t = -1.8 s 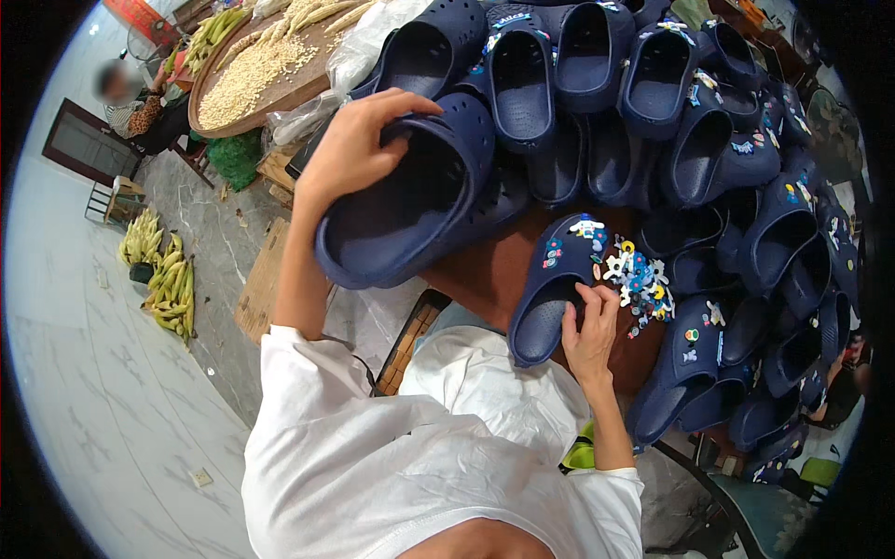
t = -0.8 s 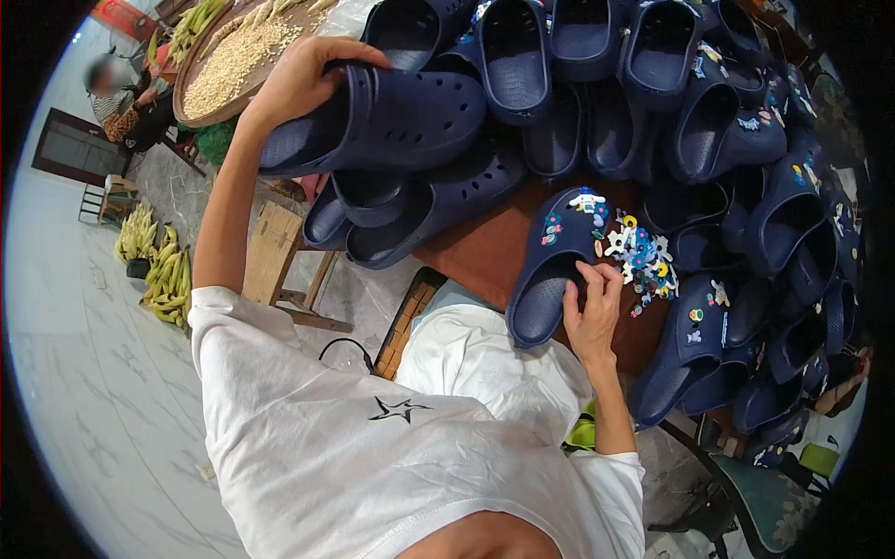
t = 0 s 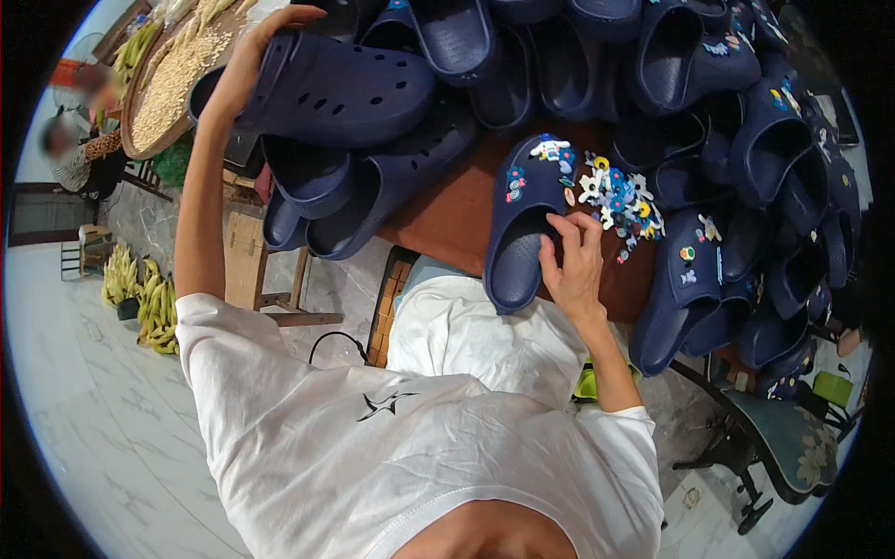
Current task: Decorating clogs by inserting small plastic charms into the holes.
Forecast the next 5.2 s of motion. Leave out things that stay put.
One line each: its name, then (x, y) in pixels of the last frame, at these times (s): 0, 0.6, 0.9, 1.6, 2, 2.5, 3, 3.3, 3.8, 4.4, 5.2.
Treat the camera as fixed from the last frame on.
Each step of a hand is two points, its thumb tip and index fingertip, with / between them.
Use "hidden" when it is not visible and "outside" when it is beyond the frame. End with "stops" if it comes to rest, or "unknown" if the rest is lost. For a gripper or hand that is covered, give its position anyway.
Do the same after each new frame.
navy clog: (527, 219) (527, 219) (529, 229) (559, 218) (560, 216) (570, 221) (548, 237) (541, 234) (535, 236) (534, 229) (520, 227)
white cartoon charm: (551, 148) (551, 148) (558, 148) hidden hidden (614, 159) hidden hidden hidden hidden hidden
left hand: (299, 44)/(326, 19) (334, 98)/(385, 73) (541, 164)/(552, 133) (587, 163)/(581, 144) (590, 157)/(588, 137) (600, 176)/(607, 145) (585, 199)/(578, 174) (576, 195)/(571, 176) (554, 197)/(559, 179) (548, 189)/(546, 175) (540, 193)/(526, 190)
right hand: (546, 239)/(552, 215) (581, 212)/(589, 196) (573, 158)/(577, 135) (584, 144)/(589, 139) (584, 135)/(590, 140) (624, 144)/(629, 147) (584, 165)/(582, 153) (576, 168)/(581, 161) (585, 151)/(592, 170) (568, 197)/(566, 190) (553, 192)/(561, 197)

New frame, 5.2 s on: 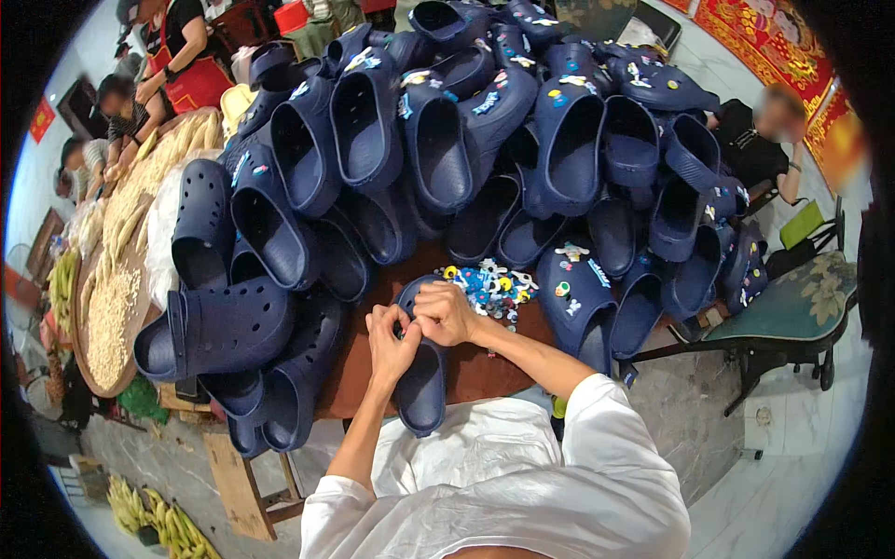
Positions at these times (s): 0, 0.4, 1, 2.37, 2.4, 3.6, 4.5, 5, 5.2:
left hand: (416, 325)/(404, 329) (407, 302)/(396, 318) (407, 292)/(394, 315) (405, 318)/(393, 321) (405, 318)/(394, 319) (402, 319)/(400, 318) (407, 331)/(397, 335) (405, 330)/(396, 328) (402, 336)/(393, 333)
right hand: (421, 321)/(431, 319) (423, 320)/(435, 319) (438, 303)/(447, 313) (439, 309)/(454, 304) (440, 308)/(453, 302) (443, 304)/(455, 298) (440, 321)/(459, 316) (475, 299)/(467, 300) (478, 269)/(476, 276)

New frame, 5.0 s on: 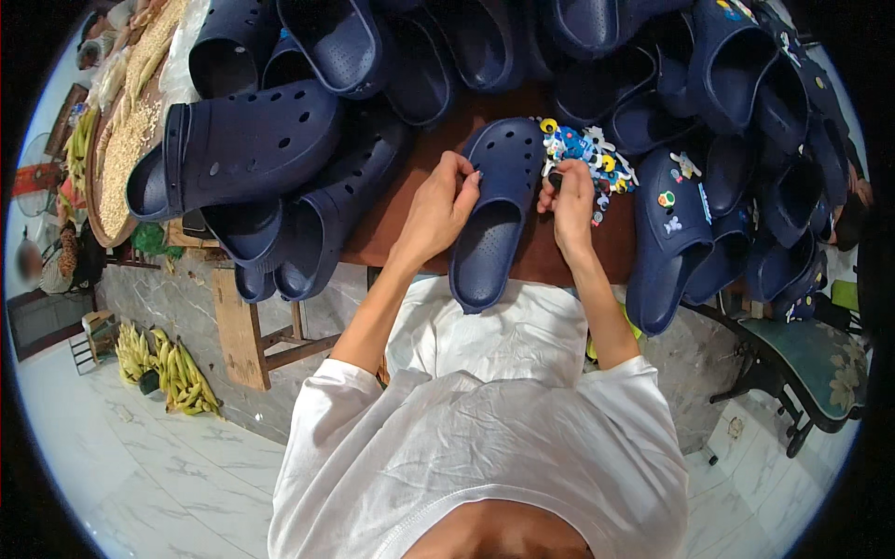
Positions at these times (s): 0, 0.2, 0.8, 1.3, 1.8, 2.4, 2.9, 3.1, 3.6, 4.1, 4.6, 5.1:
navy clog: (495, 211) (495, 210) (496, 213) (496, 213) (497, 213) (469, 206) stops
pink and teal charm: (477, 175) (476, 176) (478, 180) (481, 178) (477, 191) (445, 177) (453, 174) (456, 173) (464, 170) (464, 170) hidden hidden
left hand: (476, 178)/(464, 172) (469, 183)/(458, 178) (480, 191)/(454, 191) (477, 186)/(468, 188) (481, 219)/(463, 191) (434, 200)/(412, 179) (434, 200)/(408, 178) (436, 198)/(412, 179) (434, 202)/(424, 186) (436, 203)/(432, 184) (434, 202)/(430, 187) (435, 204)/(427, 190)
right hand: (564, 167)/(553, 165) (581, 135)/(573, 141) (497, 165)/(499, 155) (487, 157)/(489, 151) (493, 173)/(479, 168) (463, 177)/(438, 170) (433, 181)/(444, 176) (423, 182)/(449, 175) (464, 133)/(487, 140) (523, 124)/(531, 125) (440, 175)/(455, 170) (429, 180)/(458, 172)

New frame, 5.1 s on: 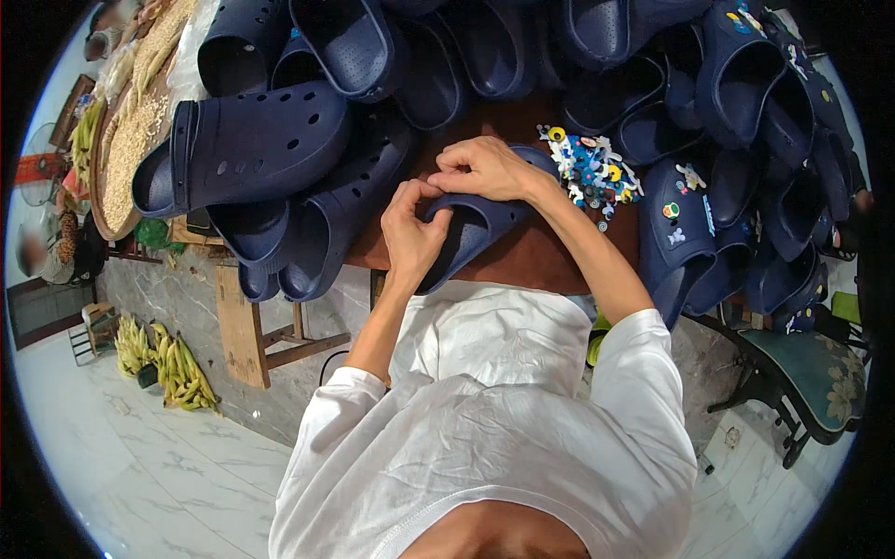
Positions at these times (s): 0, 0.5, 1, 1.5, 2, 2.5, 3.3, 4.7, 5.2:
navy clog: (478, 215) (479, 215) (480, 214) (481, 208) (441, 214) (443, 203) (446, 198) (444, 206) (445, 197)
left hand: (442, 209)/(434, 195) (441, 207)/(435, 195) (442, 207)/(437, 196) (443, 209)/(446, 178) (404, 229)/(404, 191) (406, 217)/(407, 179) (464, 232)/(455, 189) (469, 245)/(465, 215) (466, 230)/(460, 197)
right hand: (436, 185)/(465, 178) (471, 185)/(467, 171) (456, 160)/(461, 157) (585, 139)/(587, 129) (556, 160)/(561, 152) (537, 178)/(539, 154) (504, 213)/(512, 167) (505, 232)/(510, 200) (508, 220)/(513, 190)

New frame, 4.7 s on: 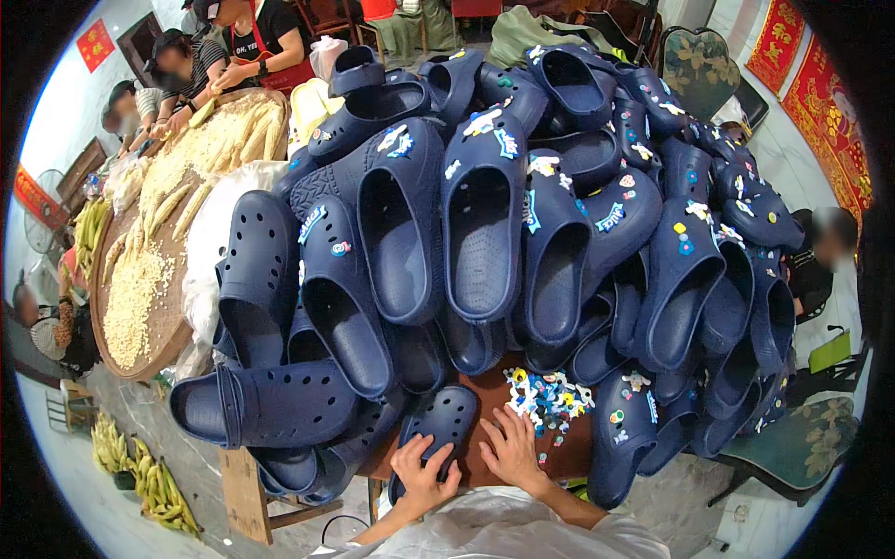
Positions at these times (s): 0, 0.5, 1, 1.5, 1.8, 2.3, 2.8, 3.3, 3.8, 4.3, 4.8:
left hand: (454, 465)/(449, 447) (451, 455)/(445, 436) (450, 452)/(444, 433) (449, 451)/(443, 432) (448, 452)/(442, 432) (447, 452)/(441, 432) (451, 457)/(447, 439) (446, 476)/(439, 462) (427, 477)/(422, 463) (441, 461)/(436, 438) (443, 453)/(439, 430)
right hand: (482, 446)/(485, 421) (484, 437)/(487, 416) (484, 435)/(486, 416) (482, 433)/(485, 417) (482, 434)/(485, 418) (482, 434)/(484, 418) (487, 439)/(489, 420) (481, 453)/(481, 434) (477, 453)/(479, 433) (480, 439)/(482, 419) (598, 423)/(610, 417)

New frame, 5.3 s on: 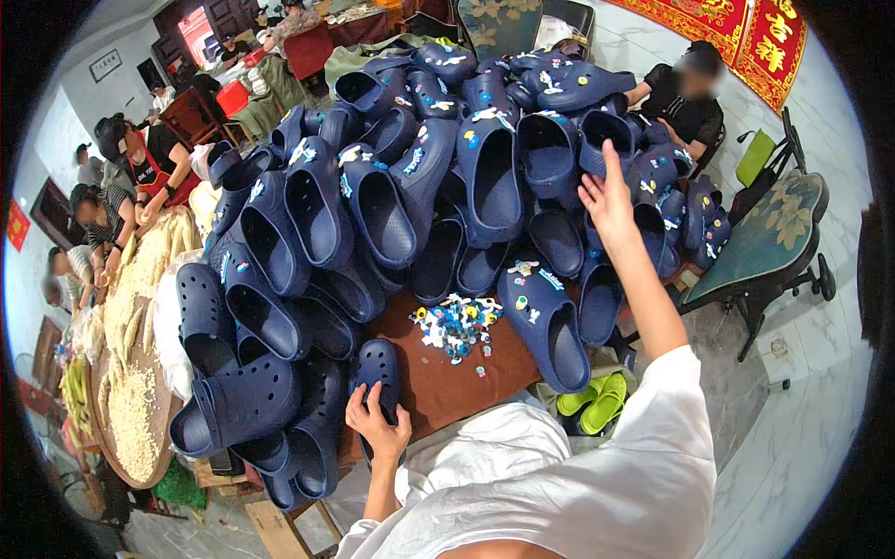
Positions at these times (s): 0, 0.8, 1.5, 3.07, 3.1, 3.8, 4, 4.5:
navy clog: (375, 391) (374, 393) (375, 410) (549, 296) (552, 294) (545, 275) stops
navy clog with colorful charms: (606, 140) (574, 221) (461, 375) (408, 381) (408, 381) (408, 381) (408, 381) (415, 385)
left hand: (398, 409)/(377, 385) (392, 404)/(374, 383) (366, 425)/(365, 397) (507, 349)/(490, 314) (509, 341)/(494, 308) (503, 332)/(477, 296) (446, 365)/(437, 338) (411, 361)/(386, 337)
right hand: (606, 146)/(594, 162) (570, 326)/(586, 292) (507, 432)/(508, 406) (570, 309)/(580, 295) (571, 307)/(581, 293) (559, 324)/(564, 308) (511, 347)/(505, 342) (412, 340)/(392, 321)

